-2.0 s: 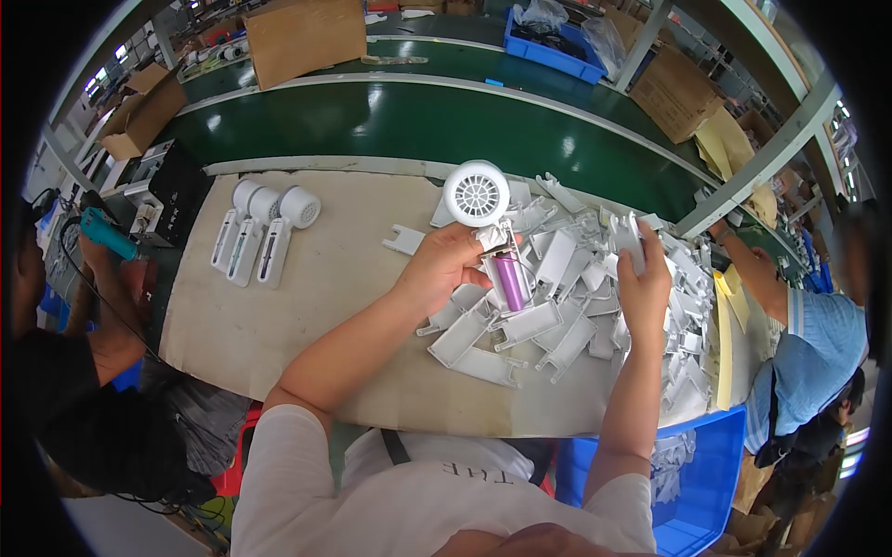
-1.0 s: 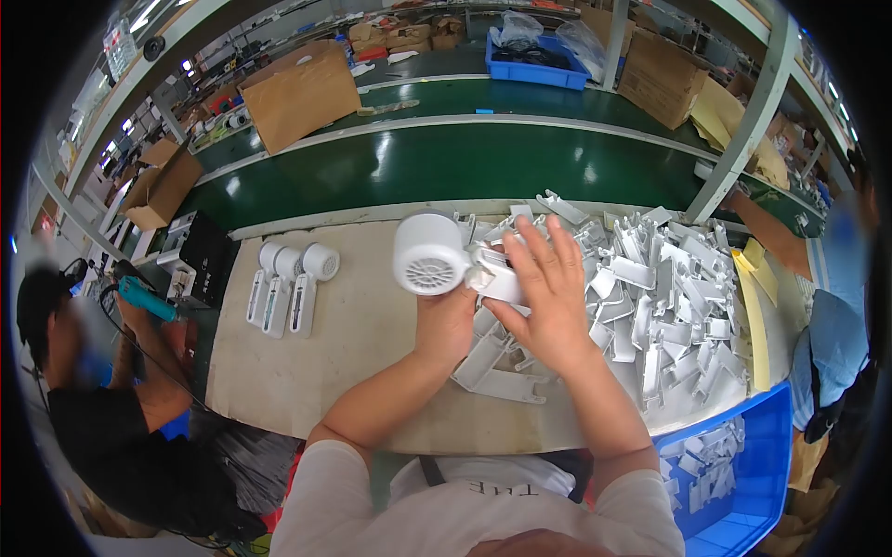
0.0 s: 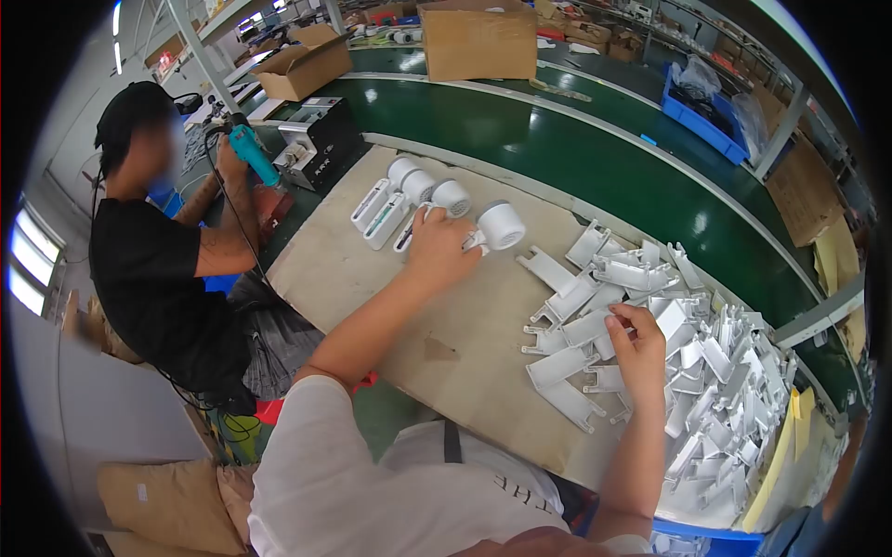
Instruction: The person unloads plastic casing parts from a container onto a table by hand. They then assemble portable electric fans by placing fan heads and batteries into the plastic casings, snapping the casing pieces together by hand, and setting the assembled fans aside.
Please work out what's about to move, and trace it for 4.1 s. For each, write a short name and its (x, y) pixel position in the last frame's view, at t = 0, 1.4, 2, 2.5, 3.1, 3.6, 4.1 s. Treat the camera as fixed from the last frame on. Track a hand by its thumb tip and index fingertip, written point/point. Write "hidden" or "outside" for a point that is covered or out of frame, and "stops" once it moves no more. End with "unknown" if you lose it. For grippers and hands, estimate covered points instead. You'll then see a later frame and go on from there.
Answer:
white portable fan: (478, 235) (375, 192) stops
white portable fan: (383, 191) (329, 175) (334, 173) stops
white portable fan: (400, 206) (352, 173) (348, 181) stops
white portable fan: (433, 209) (382, 172) stops
left hand: (475, 251)/(471, 232) (370, 202)/(348, 182) (327, 195)/(320, 198) (337, 197)/(330, 199) (338, 182)/(322, 175) (339, 216)/(330, 219) (338, 216)/(328, 219)
right hand: (611, 322)/(616, 309) (590, 331)/(591, 321) stops

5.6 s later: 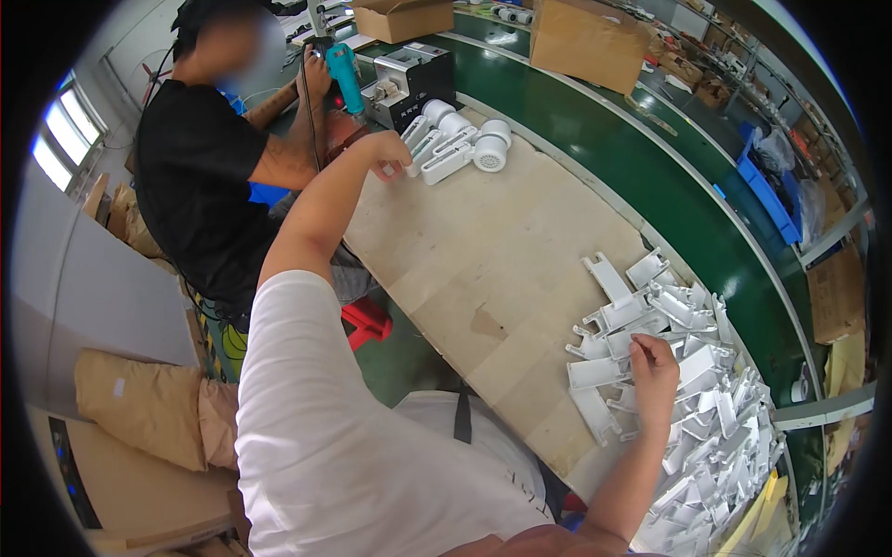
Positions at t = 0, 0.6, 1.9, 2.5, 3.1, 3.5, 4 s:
white portable fan: hidden hidden (799, 360) (792, 337) (691, 333) (655, 362) (664, 374)
left hand: (406, 165)/(405, 164) (444, 171)/(443, 156) (629, 251)/(635, 242) (636, 253)/(648, 243) (662, 351)/(686, 283) (657, 331)/(666, 340) (643, 363)/(650, 362)
right hand: (635, 347)/(636, 340) (636, 348)/(637, 340) (789, 382)/(795, 371) (790, 333)/(798, 332) (746, 351)/(706, 311) (706, 388)/(699, 356) (696, 404)/(708, 374)

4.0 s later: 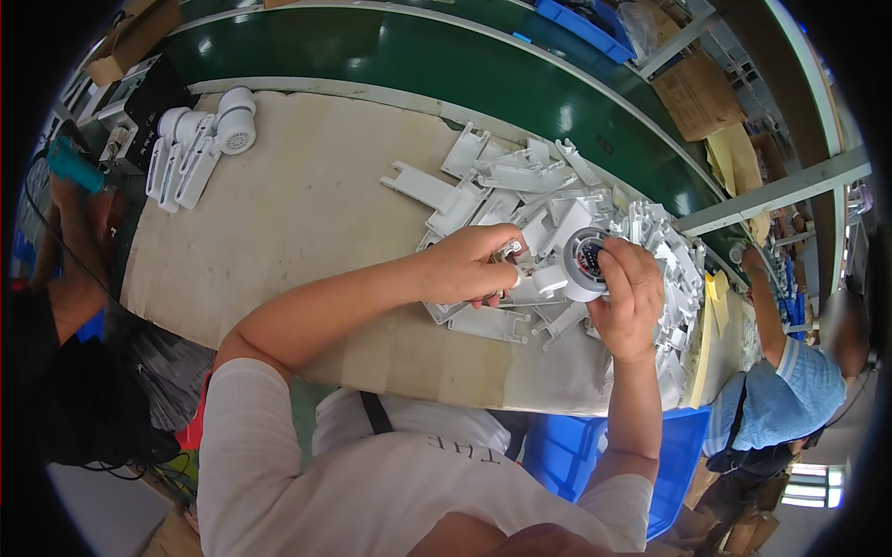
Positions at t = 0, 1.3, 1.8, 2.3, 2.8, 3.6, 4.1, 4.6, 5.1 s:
white portable fan: (544, 273) (504, 193) (512, 138) (551, 207) (558, 222) (510, 185) (496, 175) (498, 174) (444, 143)
white plastic casing cover: hidden hidden (535, 246) (618, 222) (614, 229) (558, 230) (546, 223) (552, 230) (477, 183)
left hand: (512, 274)/(520, 265) (509, 197)/(523, 197) (519, 138)/(535, 125) (532, 243)/(554, 191) (540, 254)/(568, 226) (521, 194)/(533, 154) (516, 186)/(513, 146) (516, 181)/(532, 154) (427, 120)/(445, 120)
right hand: (598, 282)/(600, 254) (536, 309)/(528, 287) (565, 277)/(573, 234) (586, 245)/(617, 192) (583, 254)/(616, 201) (558, 255)/(598, 195) (562, 232)/(620, 181) (569, 253)/(569, 247) (508, 249)/(517, 224)

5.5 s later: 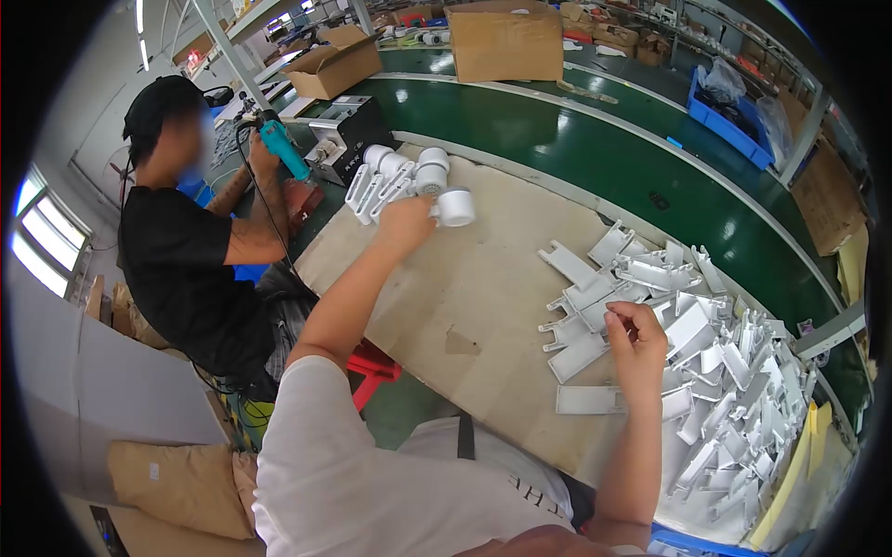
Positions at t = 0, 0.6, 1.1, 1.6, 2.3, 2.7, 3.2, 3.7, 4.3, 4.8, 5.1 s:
left hand: (433, 223)/(432, 203) (673, 386)/(688, 379) (667, 381)/(662, 370) (677, 388)/(671, 372) (659, 377)/(659, 360) (659, 376)/(661, 363) (626, 366)/(632, 352) (628, 363)/(634, 349) (657, 375)/(666, 367) (655, 363)/(663, 361) (658, 348)/(666, 346)
right hand: (609, 319)/(613, 308) (637, 350)/(644, 339) (635, 385)/(643, 373) (610, 371)/(620, 360) (599, 361)/(612, 349) (608, 373)/(621, 358) (623, 386)/(636, 368) (616, 387)/(631, 367) (571, 368)/(592, 348) (547, 349)/(573, 332) (572, 359)/(599, 337)

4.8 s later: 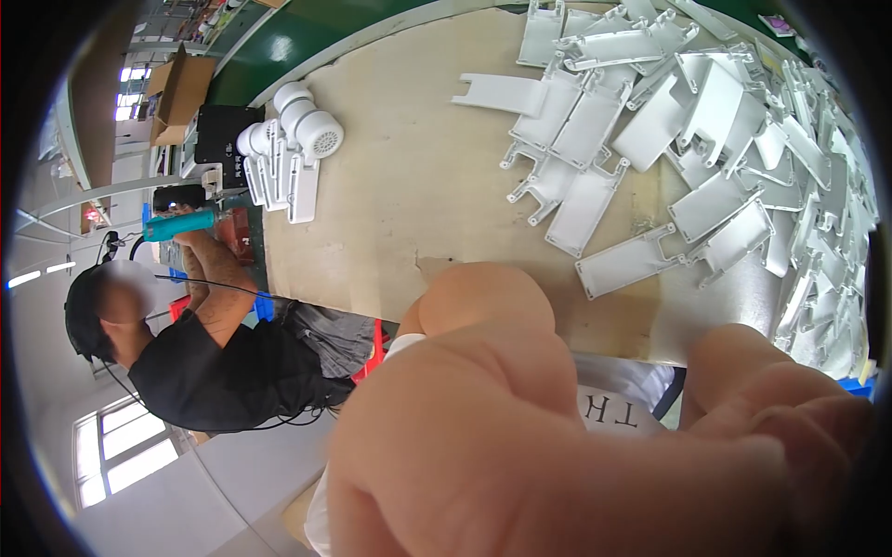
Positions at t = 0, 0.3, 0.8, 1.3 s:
left hand: (700, 274)/(716, 267) (693, 296)/(716, 294) outside (466, 57)/(478, 37)
right hand: (461, 335)/(483, 292) (504, 349)/(529, 303) (636, 166)/(613, 137) unknown

